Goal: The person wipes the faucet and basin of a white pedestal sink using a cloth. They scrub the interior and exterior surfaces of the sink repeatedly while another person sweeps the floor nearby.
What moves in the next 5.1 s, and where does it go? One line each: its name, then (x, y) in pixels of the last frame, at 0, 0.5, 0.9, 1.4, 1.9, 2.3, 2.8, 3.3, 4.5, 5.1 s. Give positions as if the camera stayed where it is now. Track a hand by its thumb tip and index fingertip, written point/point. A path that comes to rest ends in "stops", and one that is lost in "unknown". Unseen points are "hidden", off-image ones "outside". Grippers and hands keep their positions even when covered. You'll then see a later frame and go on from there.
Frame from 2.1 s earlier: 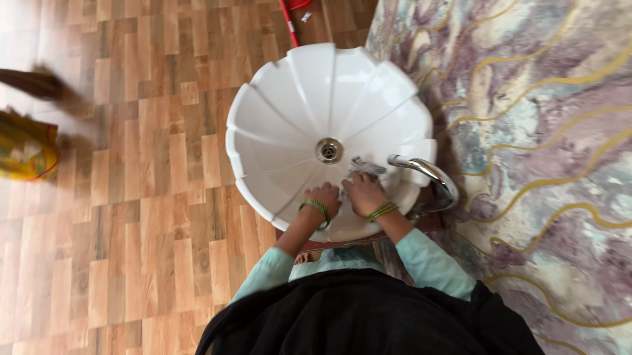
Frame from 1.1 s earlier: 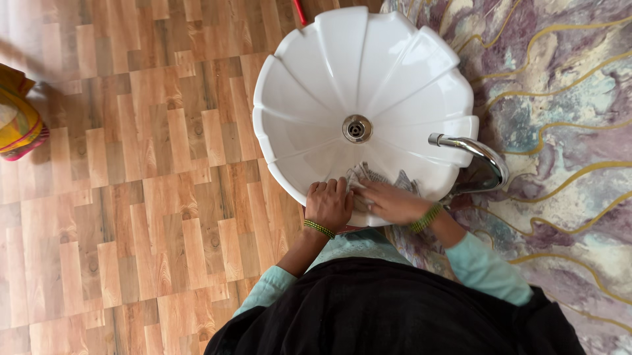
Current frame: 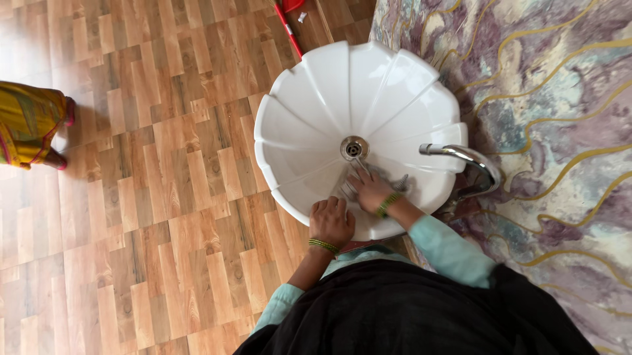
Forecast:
grey patterned cloth: (367, 181) (389, 194) (379, 171) (364, 201) (361, 171) (338, 192) (334, 181) (332, 175) (346, 180) (352, 175)
left hand: (348, 210)/(343, 208) (341, 214)/(337, 213) (344, 210)/(338, 210) (344, 214)/(340, 193) (349, 193)/(347, 170) (327, 208)/(327, 191) (323, 201)/(325, 178) (325, 192)/(327, 169) (340, 195)/(339, 175) (337, 187)/(346, 167)
right hand: (360, 198)/(349, 175) (377, 211)/(376, 193) (366, 186)/(360, 166) (360, 221)/(351, 204) (362, 194)/(355, 174) (336, 226)/(331, 193) (326, 202)/(327, 177) (326, 198)/(329, 173) (338, 203)/(341, 180) (338, 191)/(346, 169)

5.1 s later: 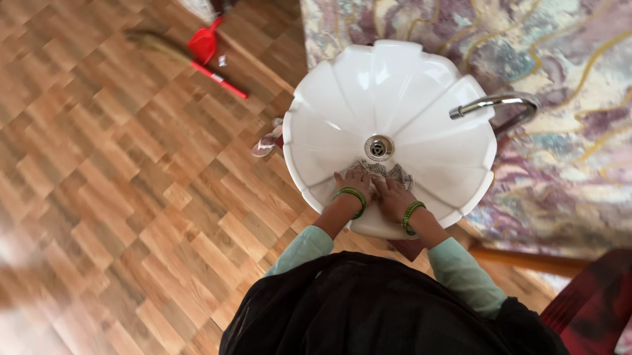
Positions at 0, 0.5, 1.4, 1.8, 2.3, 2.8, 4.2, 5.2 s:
grey patterned cloth: (378, 176) (378, 188) (364, 181) (362, 205) (366, 204) (373, 179) (359, 193) (362, 186)
left hand: (370, 194)/(365, 172) (366, 202)/(368, 181) (350, 199)/(348, 177) (352, 222)/(347, 201) (358, 219)/(353, 197) (364, 199)/(359, 176) (344, 206)/(347, 185) (344, 201)/(354, 181)
right hand: (377, 198)/(371, 174) (371, 206)/(370, 185) (355, 203)/(356, 182) (361, 222)/(358, 205) (366, 221)/(364, 205) (371, 202)/(368, 181) (349, 210)/(354, 191) (348, 206)/(355, 189)

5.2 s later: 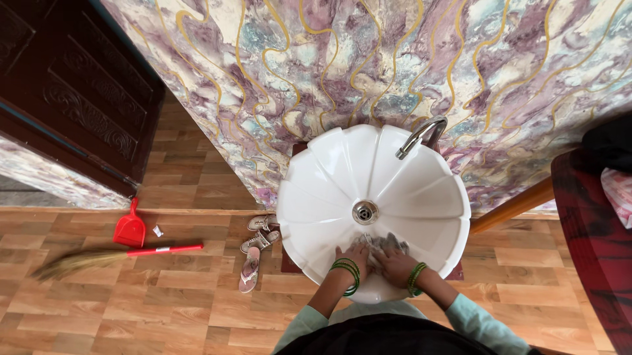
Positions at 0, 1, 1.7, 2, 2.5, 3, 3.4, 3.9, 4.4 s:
grey patterned cloth: (376, 246) (378, 263) (385, 262) (373, 239) (379, 259) (369, 244) (386, 253) (389, 256) (383, 257)
left hand: (372, 268)/(366, 245) (374, 279)/(367, 263) (380, 280)/(371, 260) (364, 258)/(361, 238) (377, 273)/(367, 259) (366, 262)/(359, 239) (383, 269)/(381, 256) (386, 264)/(380, 248) (377, 260)/(361, 240)
right hand: (378, 270)/(372, 251) (380, 279)/(379, 270) (389, 279)/(386, 268) (370, 259)/(366, 242) (386, 276)/(385, 266) (377, 262)/(368, 248) (394, 266)/(387, 257) (395, 265)/(389, 253) (388, 264)/(392, 252)

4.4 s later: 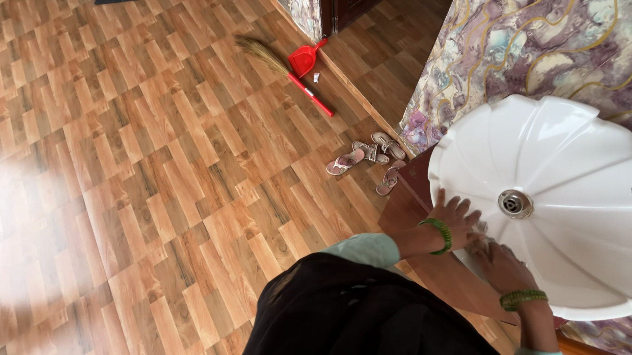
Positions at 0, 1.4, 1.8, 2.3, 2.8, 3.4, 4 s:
grey patterned cloth: (480, 243) (454, 219) (466, 207) (480, 201) (473, 185) (497, 214) (496, 238)
left hand: (475, 237)/(476, 211) (446, 230)/(445, 194) (436, 221)/(437, 186) (445, 206)/(428, 178) (445, 201)/(435, 175) (458, 215)/(443, 195) (505, 281)/(488, 249)
right hand: (477, 252)/(488, 250) (448, 245)/(467, 225) (466, 230)/(467, 201) (479, 221)/(468, 198) (471, 205)/(458, 184) (494, 236)/(495, 207) (508, 252)/(494, 226)

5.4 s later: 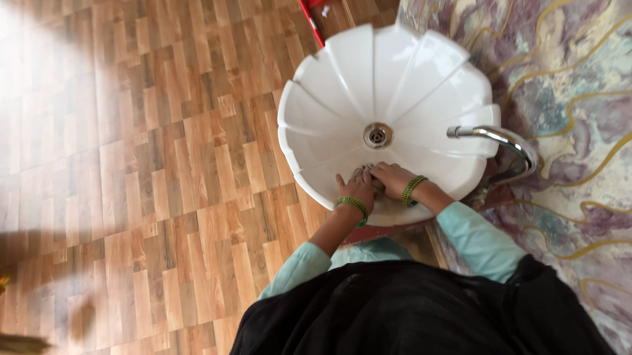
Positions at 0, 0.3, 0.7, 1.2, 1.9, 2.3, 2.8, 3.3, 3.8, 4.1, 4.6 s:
grey patterned cloth: (371, 178) (382, 190) (377, 172) (386, 190) (384, 183) (393, 196) (394, 191) (382, 167) (397, 167) (405, 179) (390, 154)
left hand: (374, 193)/(365, 170) (375, 206)/(374, 191) (379, 189)/(368, 174) (387, 210)/(385, 200) (389, 197)/(378, 182) (393, 215)/(383, 201) (398, 210)/(390, 195) (390, 191)/(377, 172) (405, 187)/(388, 170) (420, 202)/(407, 190) (398, 176)/(382, 159)
right hand: (384, 189)/(374, 179) (399, 202)/(387, 181) (386, 177)/(378, 171) (404, 195)/(388, 186) (397, 190)/(385, 181) (408, 204)/(393, 196) (410, 200)/(396, 189) (390, 184)/(385, 174) (404, 186)/(395, 174) (417, 196)/(403, 184) (400, 168)/(389, 163)

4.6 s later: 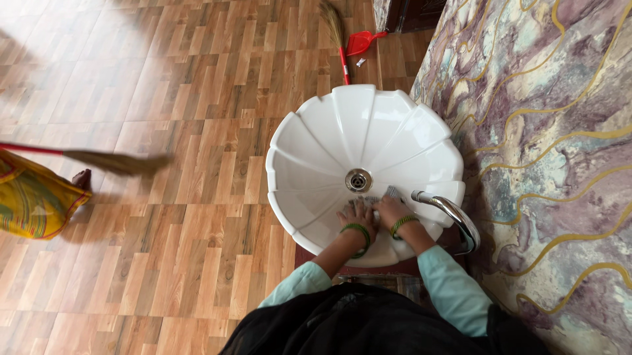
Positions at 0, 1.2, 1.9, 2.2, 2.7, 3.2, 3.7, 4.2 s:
grey patterned cloth: (376, 203) (368, 236) (362, 235) (352, 208) (356, 232) (359, 245) (348, 237) (342, 206)
left hand: (376, 225)/(368, 205) (368, 256)/(364, 248) (359, 255)/(351, 246) (358, 225)/(349, 210) (355, 246)/(346, 238) (362, 262)/(356, 254) (349, 256)/(345, 241) (339, 227)/(337, 208)
right hand: (382, 218)/(374, 211) (378, 254)/(368, 239) (373, 250)/(361, 234) (364, 224)/(355, 211) (370, 244)/(357, 232) (375, 259)/(363, 247) (354, 254)/(351, 243) (346, 231)/(345, 216)

